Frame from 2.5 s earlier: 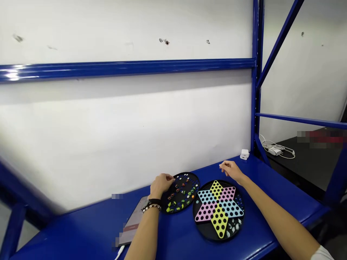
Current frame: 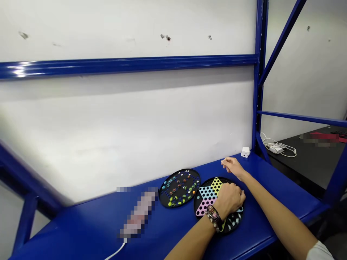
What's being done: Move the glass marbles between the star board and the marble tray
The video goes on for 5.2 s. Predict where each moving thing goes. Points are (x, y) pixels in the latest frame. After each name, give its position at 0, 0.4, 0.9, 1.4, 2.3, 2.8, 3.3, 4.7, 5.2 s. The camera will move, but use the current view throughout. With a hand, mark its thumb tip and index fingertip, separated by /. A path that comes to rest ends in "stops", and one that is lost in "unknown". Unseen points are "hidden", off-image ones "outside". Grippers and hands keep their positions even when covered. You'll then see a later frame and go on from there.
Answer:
left hand: (243, 192)/(236, 197) (246, 194)/(238, 197) (227, 170)/(227, 176) (223, 171)/(221, 170) (179, 181)/(178, 180) (171, 184)/(172, 185) (165, 196)/(168, 190) (184, 181)/(184, 181) (182, 182)/(182, 184)

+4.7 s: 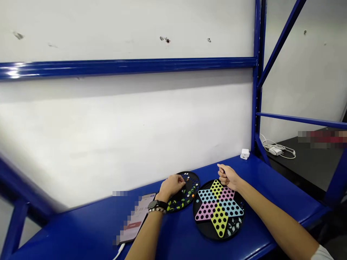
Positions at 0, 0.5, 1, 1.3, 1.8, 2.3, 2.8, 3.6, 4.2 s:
left hand: (184, 184)/(183, 184) (181, 185)/(181, 187) (183, 186)/(183, 185) (173, 181)/(173, 181) (163, 198)/(166, 195) (175, 183)/(179, 181) (184, 182)/(188, 181) (184, 185)/(185, 184) (180, 188)/(179, 188)

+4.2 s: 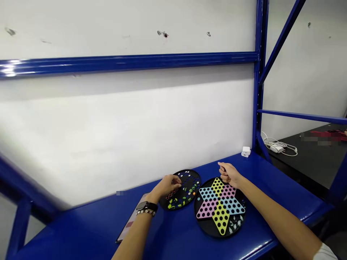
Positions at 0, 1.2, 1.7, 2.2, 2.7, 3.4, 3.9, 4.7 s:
left hand: (181, 186)/(180, 186) (224, 173)/(223, 171) (222, 176)/(222, 174) (219, 173)/(218, 175) (183, 181)/(182, 182) (184, 178)/(184, 176) (186, 181)/(185, 181) (224, 180)/(222, 178)
right hand: (218, 162)/(224, 170) (220, 159)/(222, 173) (219, 160)/(220, 176) (218, 160)/(217, 176) (217, 161)/(215, 177) (216, 163)/(215, 177) (216, 163)/(215, 178) (218, 160)/(220, 173)

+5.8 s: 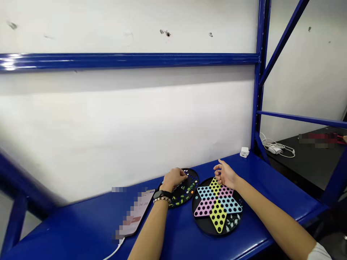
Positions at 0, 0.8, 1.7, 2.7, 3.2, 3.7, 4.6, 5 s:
handful of dark blue glass marbles: (220, 176) hidden hidden (184, 178) stops
left hand: (186, 177)/(184, 177) (211, 170)/(212, 167) (188, 175)/(187, 175) (245, 202)/(239, 195) (247, 205)/(240, 202) (248, 206)/(241, 203) (199, 166)/(198, 168) (189, 167)/(186, 169)
right hand: (218, 159)/(216, 168) (219, 157)/(211, 166) (219, 158)/(212, 165) (224, 155)/(219, 161) (223, 156)/(218, 163) (223, 155)/(218, 163) (226, 154)/(221, 161) (227, 153)/(220, 161)

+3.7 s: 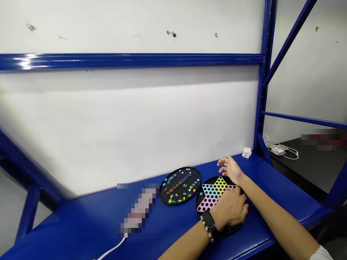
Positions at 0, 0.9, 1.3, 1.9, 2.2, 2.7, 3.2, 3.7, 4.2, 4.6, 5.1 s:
left hand: (249, 206)/(243, 203) (201, 165)/(200, 167) (192, 165)/(188, 168) (192, 169)/(189, 171) (190, 168)/(190, 168) (193, 174)/(195, 171) (193, 176)/(198, 173) (198, 175)/(199, 174) (191, 174)/(195, 173) (190, 174)/(197, 172) (223, 196)/(226, 196)

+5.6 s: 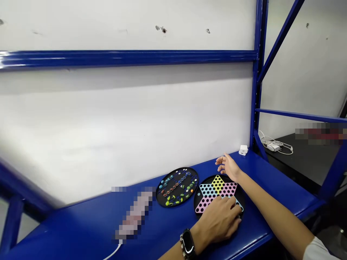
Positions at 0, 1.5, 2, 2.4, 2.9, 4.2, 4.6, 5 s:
left hand: (240, 223)/(238, 217) (222, 180)/(220, 189) (218, 166)/(219, 169) (179, 164)/(182, 162) (176, 172)/(178, 170) (211, 166)/(213, 165) (179, 171)/(182, 170) (181, 171)/(184, 170)
right hand: (223, 153)/(218, 161) (216, 158)/(214, 169) (216, 162)/(219, 170) (217, 160)/(217, 167) (217, 158)/(218, 166) (218, 161)/(217, 165) stops

